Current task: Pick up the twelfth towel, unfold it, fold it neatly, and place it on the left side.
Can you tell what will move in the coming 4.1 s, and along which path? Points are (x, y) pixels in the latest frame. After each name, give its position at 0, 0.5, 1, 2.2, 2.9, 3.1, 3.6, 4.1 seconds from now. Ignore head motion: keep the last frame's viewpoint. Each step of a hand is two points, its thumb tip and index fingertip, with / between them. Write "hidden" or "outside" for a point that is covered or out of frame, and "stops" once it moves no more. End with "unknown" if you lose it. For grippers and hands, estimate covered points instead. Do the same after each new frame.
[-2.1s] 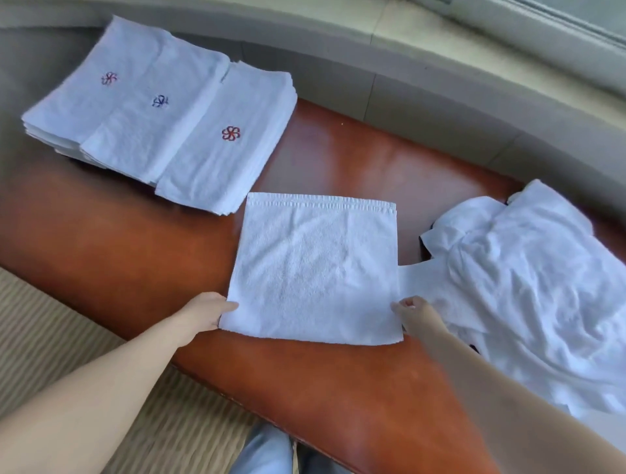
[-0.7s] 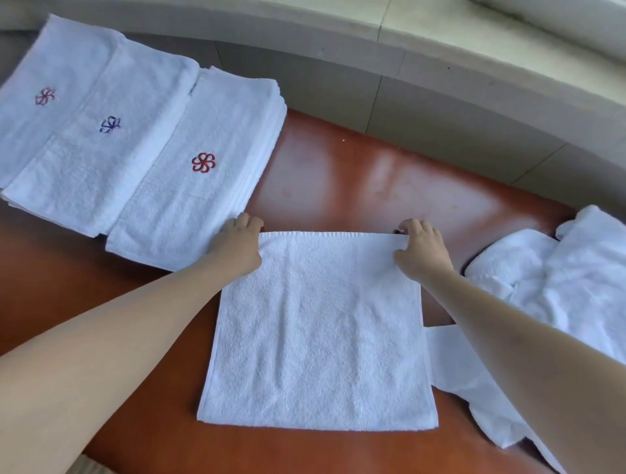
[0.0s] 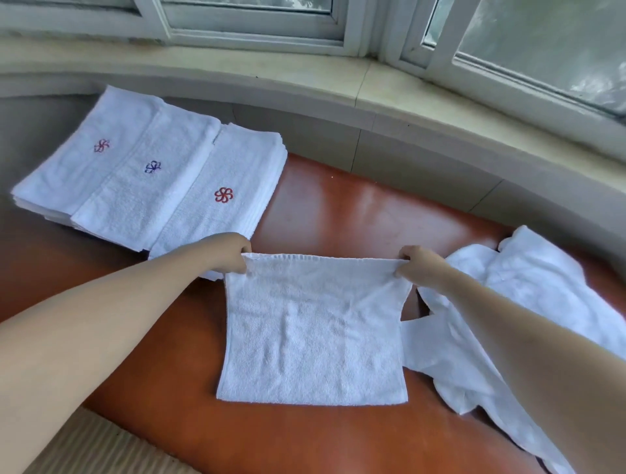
white towel with blue flower: (315, 327) (316, 311) (315, 384) (307, 381) (307, 374) (306, 372) (307, 368) (318, 376)
left hand: (243, 269)/(244, 263) (221, 306)/(224, 296) (202, 292)/(211, 282) (206, 397)/(226, 383) (230, 397)/(235, 378) (298, 370)/(298, 339) (253, 369)/(244, 341) (371, 345)/(370, 318)
right hand: (404, 270)/(400, 269) (419, 307)/(409, 296) (442, 310)/(421, 299) (403, 400)/(393, 403) (385, 413)/(379, 396) (322, 377)/(320, 350) (364, 385)/(374, 354) (390, 389)/(397, 372)

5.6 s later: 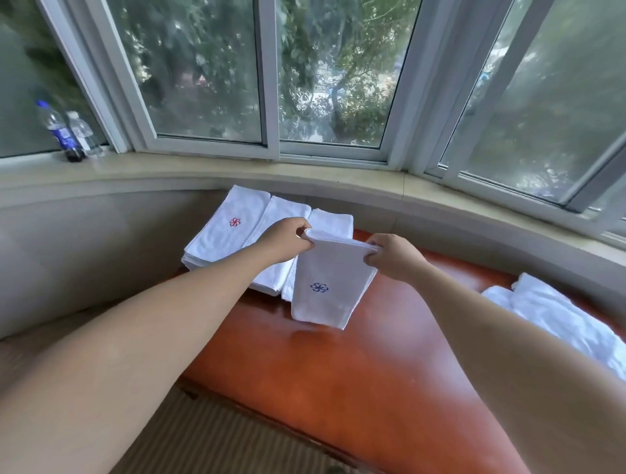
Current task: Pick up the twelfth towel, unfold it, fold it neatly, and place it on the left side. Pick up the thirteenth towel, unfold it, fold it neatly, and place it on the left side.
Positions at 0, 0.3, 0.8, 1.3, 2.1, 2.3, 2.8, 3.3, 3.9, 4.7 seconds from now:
white towel with blue flower: (331, 280) (319, 267) (317, 246) (319, 250) (319, 261) (319, 258) (321, 253) stops
left hand: (311, 245)/(308, 241) (298, 215)/(297, 212) (307, 196)/(308, 192) (311, 199)/(312, 197) (312, 226)/(316, 215) (313, 246)/(317, 235) (302, 290)/(306, 272) (299, 297)/(301, 278) (346, 342)/(350, 313) (543, 372)/(533, 352)
right hand: (373, 259)/(368, 256) (356, 229)/(353, 226) (351, 207)/(348, 208) (347, 206)/(347, 205) (340, 230)/(342, 215) (319, 247)/(323, 235) (316, 291)/(322, 271) (321, 309)/(327, 291) (363, 357)/(371, 330) (570, 400)/(561, 381)

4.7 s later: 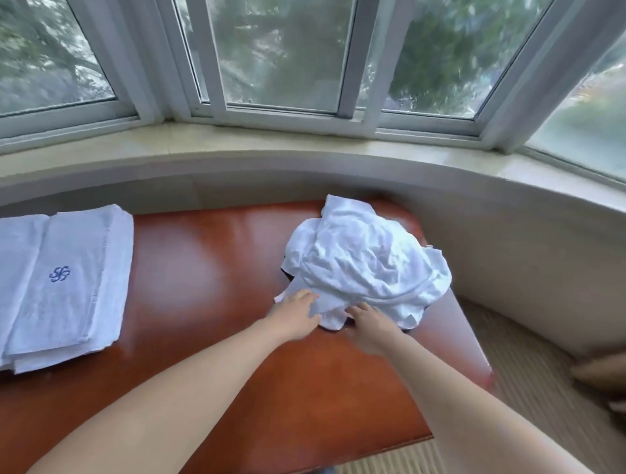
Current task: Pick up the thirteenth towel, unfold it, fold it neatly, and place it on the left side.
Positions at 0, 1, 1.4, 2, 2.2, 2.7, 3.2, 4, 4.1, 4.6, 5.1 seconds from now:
white towel with red flower: (364, 256) (349, 262) (344, 252) (261, 286) (228, 309) (220, 339) (221, 350) (208, 298) (207, 300) (194, 300) (153, 216)
left hand: (320, 315)/(316, 293) (324, 268)/(327, 266) (313, 245)/(317, 238) (163, 282)/(168, 264) (106, 300)/(116, 288) (152, 346)/(147, 337) (214, 361)/(216, 358) (111, 247)/(115, 242) (101, 259)/(107, 249) (34, 241)/(33, 237) outside
right hand: (348, 329)/(345, 308) (391, 257)/(387, 252) (385, 234)/(376, 232) (291, 255)/(290, 261) (250, 271)/(257, 275) (250, 305)/(248, 295) (280, 344)/(288, 328) (260, 216)/(266, 216) (249, 223)/(260, 225) (256, 213)/(250, 213) (243, 99)/(222, 87)

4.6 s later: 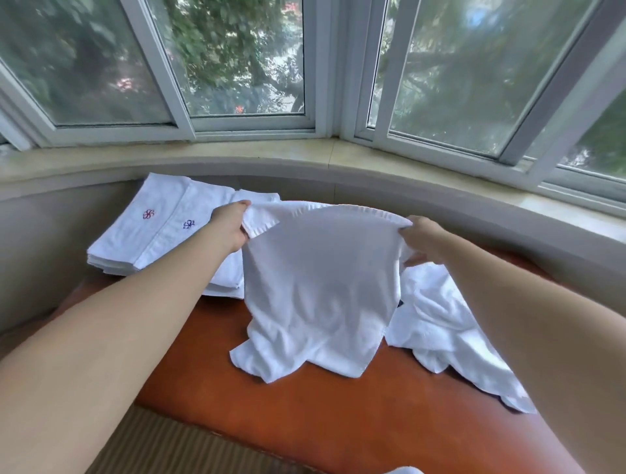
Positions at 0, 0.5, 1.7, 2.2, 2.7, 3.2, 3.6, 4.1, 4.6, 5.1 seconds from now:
white towel with red flower: (318, 288) (319, 222) (330, 253) (353, 251) (353, 262) (332, 282) (328, 297) (326, 297) (326, 300) (326, 307)
left hand: (252, 207)/(252, 204) (211, 113)/(211, 99) (263, 145)/(263, 128) (308, 180)/(309, 170) (307, 201)/(310, 198) (278, 245)/(285, 244) (252, 292)/(261, 292) (258, 307)/(262, 288) (262, 310)/(259, 295) (264, 319)/(260, 313)
right hand: (407, 233)/(398, 232) (456, 141)/(440, 128) (444, 170)/(444, 183) (440, 206)/(433, 190) (429, 228)/(420, 218) (400, 298)/(394, 290) (371, 372)/(364, 365) (364, 368)/(370, 375) (369, 371)/(376, 372) (382, 376)/(389, 374)

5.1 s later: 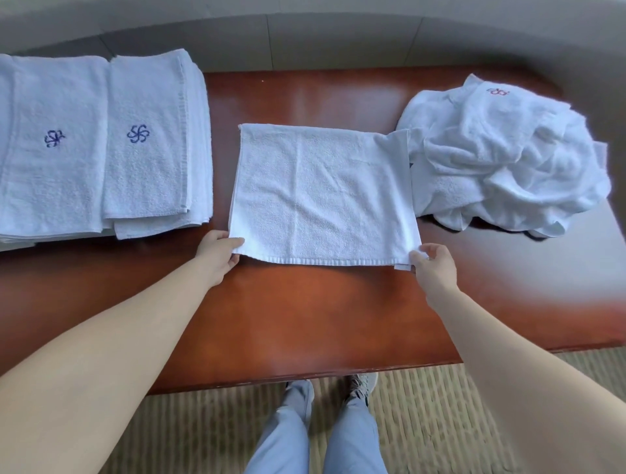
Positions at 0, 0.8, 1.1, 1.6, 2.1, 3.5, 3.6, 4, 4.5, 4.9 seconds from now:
white towel with red flower: (323, 197) (354, 213) (371, 228) (336, 134) (342, 268) (324, 251) (323, 253) (324, 256) (347, 246) (354, 253)
left hand: (244, 239)/(235, 235) (207, 223)/(202, 224) (159, 187)/(138, 197) (119, 98)/(117, 105) (261, 351)/(259, 350) (255, 256)/(244, 235) (296, 255)/(286, 231) (281, 273)/(274, 250) (333, 240)/(333, 219) (384, 206)/(385, 192)
right hand: (414, 255)/(420, 249) (487, 192)/(478, 191) (552, 120)/(546, 119) (514, 44)/(499, 36) (457, 288)/(449, 292) (369, 211)/(369, 187) (339, 240)/(334, 215) (358, 247)/(351, 224) (416, 245)/(414, 217) (415, 251)/(421, 232)

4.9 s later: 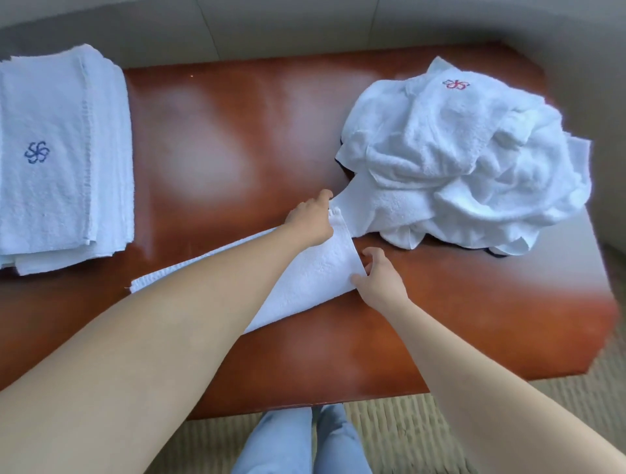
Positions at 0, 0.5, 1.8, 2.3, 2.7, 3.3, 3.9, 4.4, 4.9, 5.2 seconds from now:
white towel with red flower: (289, 279) (247, 291) outside outside outside outside (55, 143) (52, 148) (40, 148) (19, 152)
left hand: (322, 226)/(326, 207) (283, 233)/(284, 223) unknown
right hand: (355, 276)/(366, 252) (345, 273)/(352, 258) unknown

